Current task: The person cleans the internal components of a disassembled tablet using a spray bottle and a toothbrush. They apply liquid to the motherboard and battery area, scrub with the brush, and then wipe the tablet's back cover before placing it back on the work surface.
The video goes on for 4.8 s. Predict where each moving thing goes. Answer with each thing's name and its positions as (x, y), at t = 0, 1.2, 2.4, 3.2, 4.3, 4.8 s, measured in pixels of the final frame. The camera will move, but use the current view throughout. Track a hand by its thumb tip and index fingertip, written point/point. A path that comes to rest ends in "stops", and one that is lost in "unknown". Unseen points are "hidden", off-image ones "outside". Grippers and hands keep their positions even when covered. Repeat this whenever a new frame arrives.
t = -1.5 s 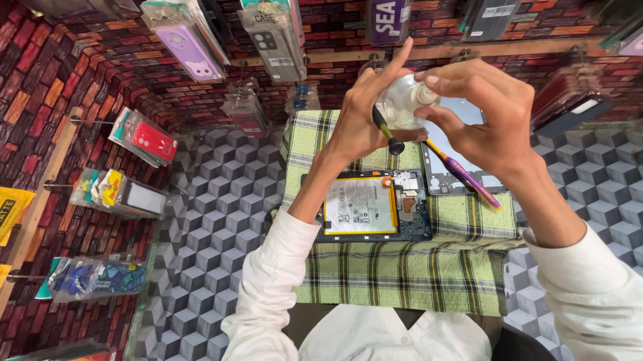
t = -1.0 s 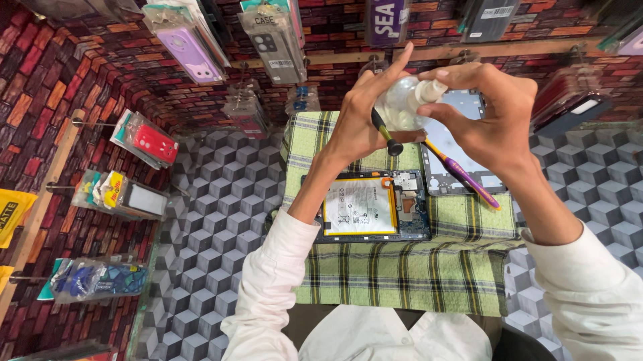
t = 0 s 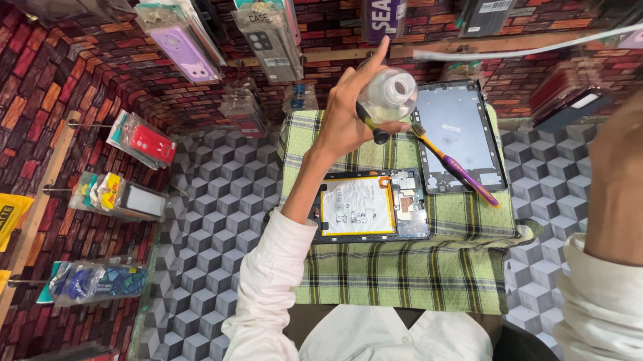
white spray pump with tube: (583, 41) (518, 123) (603, 18) (407, 68) (387, 57) (387, 57)
black and green screwdriver: (371, 123) (365, 121) (374, 123) (376, 122) (362, 157) (407, 196)
left hand: (412, 131)/(383, 42) (407, 127)/(378, 41) (413, 131)/(387, 44) (415, 127)/(382, 39) (378, 145)/(360, 70) (385, 187)/(409, 128)
right hand: (636, 75)/(627, 62) (524, 127)/(553, 123) (575, 45)/(598, 26) (396, 81)/(410, 46) (407, 159)/(430, 127) (398, 203)/(400, 186)

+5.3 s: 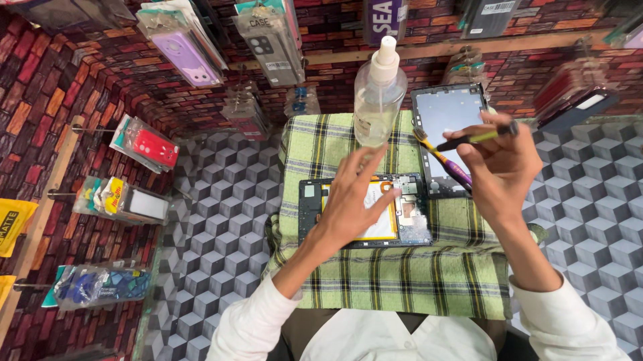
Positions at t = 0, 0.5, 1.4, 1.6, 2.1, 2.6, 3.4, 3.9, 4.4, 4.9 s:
black and green screwdriver: (474, 137) (418, 152) (407, 159) (402, 162) (405, 158) (405, 158) (401, 161) (404, 158) (401, 164) (407, 161)
left hand: (401, 193)/(386, 142) (418, 246)/(399, 195) (417, 255)/(400, 200) (414, 255)/(399, 200) (401, 253)/(402, 198) (401, 252)/(402, 199) (395, 250)/(401, 199) stops
right hand: (459, 146)/(487, 116) (418, 161)/(437, 131) (399, 173)/(418, 141) (396, 172)/(409, 143) (396, 176)/(410, 139) (398, 178)/(410, 143) (402, 173)/(403, 143) (393, 178)/(407, 144) (393, 184)/(406, 151) (395, 185)/(414, 144)

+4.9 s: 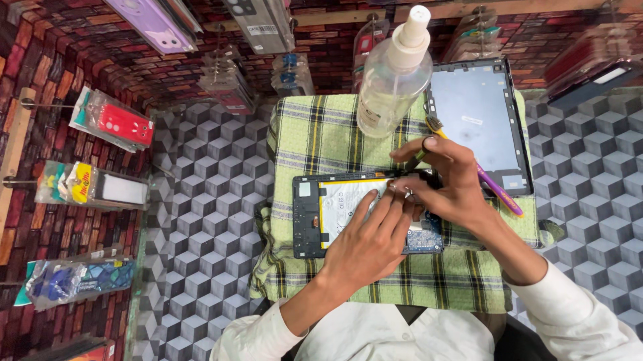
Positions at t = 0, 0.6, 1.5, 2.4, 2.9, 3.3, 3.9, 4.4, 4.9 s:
black and green screwdriver: (416, 158) (420, 158) (413, 156) (418, 153) (420, 154) (444, 148) (449, 157) (436, 164) (431, 222)
left hand: (399, 252)/(404, 202) (398, 253)/(404, 202) (401, 253)/(406, 201) (400, 255)/(406, 201) (399, 256)/(405, 202) (402, 259)/(408, 201) (424, 252)/(407, 199) (422, 249)/(406, 198) (402, 231)/(408, 195)
right hand: (401, 183)/(426, 141) (414, 172)/(431, 141) (413, 166)/(420, 135) (417, 167)/(428, 136) (417, 167)/(427, 144) (429, 162)/(476, 126) (429, 163)/(476, 138) (422, 167)/(459, 153) (413, 218)/(458, 229)

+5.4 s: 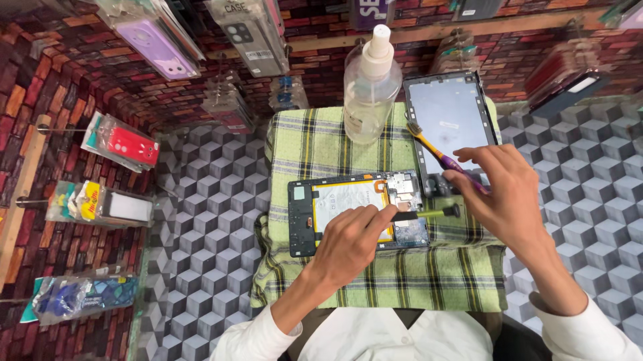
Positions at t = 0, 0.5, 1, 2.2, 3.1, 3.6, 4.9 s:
clear plastic bottle: (370, 98) (370, 98) (370, 98) (370, 98) (370, 98) (370, 98) (385, 96)
white spray pump with tube: (378, 53) (378, 53) (378, 53) (378, 53) (378, 53) (378, 53) (424, 87)
black and green screwdriver: (422, 214) (430, 236) (424, 234) (430, 236) (439, 213) (455, 155) (447, 161)
purple and yellow toothbrush: (451, 165) (449, 160) (435, 185) (454, 147) (446, 146) stops
left hand: (372, 225)/(393, 203) (381, 234)/(402, 222) (384, 232)/(402, 222) (381, 232)/(402, 222) (399, 229)/(405, 197) (376, 207)/(365, 156) (385, 128)/(378, 67)
right hand: (448, 175)/(460, 156) (459, 174)/(446, 159) (442, 188)/(432, 178) (472, 157)/(452, 133) (458, 221)/(447, 214) (467, 175)/(459, 157) (422, 89)/(435, 66)

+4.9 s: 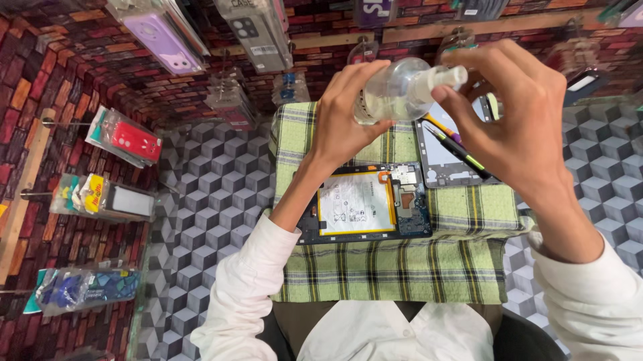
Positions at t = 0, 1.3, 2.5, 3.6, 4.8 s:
clear plastic bottle: (392, 93) (390, 103) (400, 112) stops
white spray pump with tube: (434, 82) (426, 93) (426, 76) (592, 96) (558, 163)
left hand: (391, 125)/(386, 63) (407, 138)/(393, 75) (412, 153)/(402, 88) (405, 155)/(398, 87) (404, 154)/(396, 90)
right hand: (432, 84)/(446, 61) (431, 103)/(434, 78) (422, 92)/(437, 58) (596, 134)/(622, 107) (555, 181)/(595, 164)

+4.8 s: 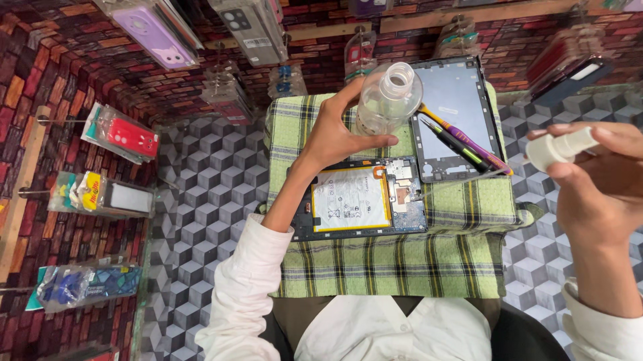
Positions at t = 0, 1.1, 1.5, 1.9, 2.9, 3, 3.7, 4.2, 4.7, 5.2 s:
white spray pump with tube: (553, 149) (537, 156) (535, 168) (532, 183) (544, 158) (597, 138) (585, 98) (425, 99) (423, 77) (424, 68)
left hand: (396, 144)/(387, 79) (395, 145)/(385, 79) (395, 145)/(384, 78) (395, 145)/(384, 78) (394, 146)/(384, 78) (396, 145)/(386, 80) (398, 140)/(391, 74) (415, 152)/(400, 74) (410, 149)/(400, 80) (410, 145)/(399, 75)
right hand: (550, 168)/(590, 149) (539, 169)/(580, 157) (536, 182)/(577, 162) (538, 199)/(577, 178) (549, 171)/(585, 152) (567, 157)/(603, 138) (590, 108)/(639, 83) (402, 117)/(438, 83) (400, 105)/(440, 57) (398, 77)/(434, 61)

